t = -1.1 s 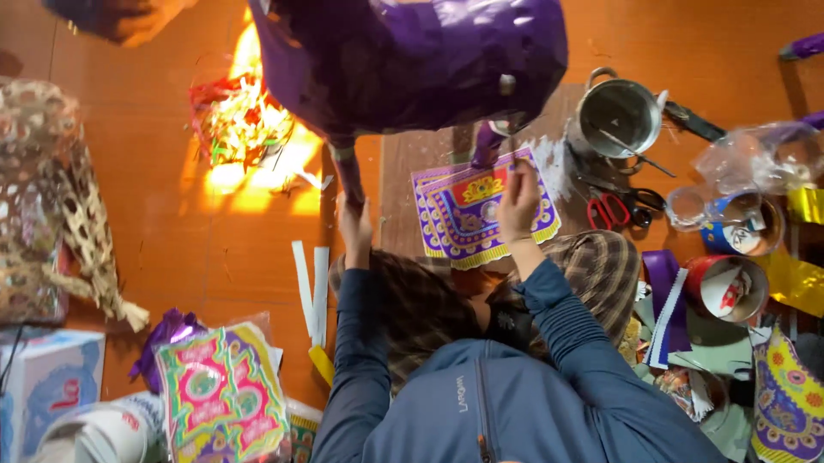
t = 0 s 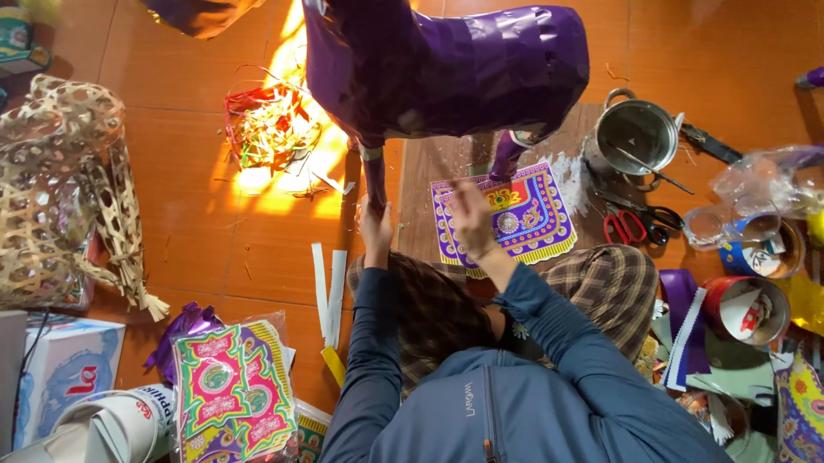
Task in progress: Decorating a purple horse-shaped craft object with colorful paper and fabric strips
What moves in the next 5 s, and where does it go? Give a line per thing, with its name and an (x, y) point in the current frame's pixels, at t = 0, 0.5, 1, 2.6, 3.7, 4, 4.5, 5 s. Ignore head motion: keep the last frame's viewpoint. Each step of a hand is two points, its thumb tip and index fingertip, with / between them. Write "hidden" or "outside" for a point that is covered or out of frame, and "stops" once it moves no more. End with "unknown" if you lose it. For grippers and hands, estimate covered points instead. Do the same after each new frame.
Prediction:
purple paper horse: (438, 71) (423, 78) (401, 92) (414, 86) stops
purple patterned saddle paper: (506, 221) (506, 221) (506, 221) (495, 203) (482, 200) (481, 205) (484, 210) (501, 225)
pale green paper piece: hidden hidden hidden hidden (675, 353) (675, 353) (632, 375) (686, 319)
thin wooden glue stick: (440, 167) (541, 167) (615, 166) (519, 246) (618, 176) hidden hidden hidden
left hand: (393, 202)/(381, 192) (390, 203)/(379, 193) (408, 218)/(406, 215) (471, 238)/(463, 214) (451, 237)/(448, 214) (453, 247)/(444, 216) (454, 238)/(447, 216) (547, 278)/(553, 259)
right hand: (452, 190)/(444, 188) (545, 178)/(538, 175) (609, 199)/(611, 186) (548, 275)/(545, 270) (623, 189)/(637, 176) (669, 313)/(673, 317) (618, 376)/(623, 392) (649, 335)/(653, 339)

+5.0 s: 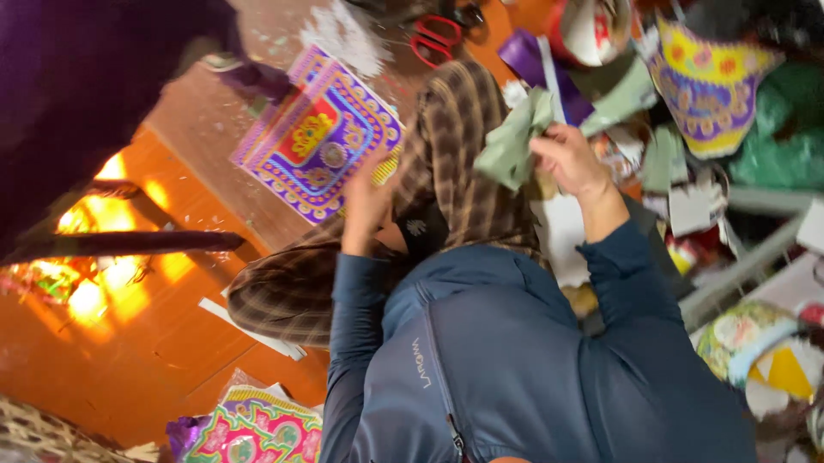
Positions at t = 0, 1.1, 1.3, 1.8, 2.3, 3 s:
pale green paper piece: (512, 141) (367, 188) (357, 185) (336, 185) (283, 165) (300, 174)
left hand: (399, 173)/(391, 149) (377, 172)/(373, 171) (373, 172)/(368, 168) (364, 174)/(347, 159) (314, 161)/(292, 146) (349, 144)/(330, 117)
right hand: (526, 142)/(533, 141) (565, 174)/(580, 141) (570, 176)/(585, 134) (446, 122)/(437, 106) (355, 161)/(353, 154) (357, 166)/(348, 156)

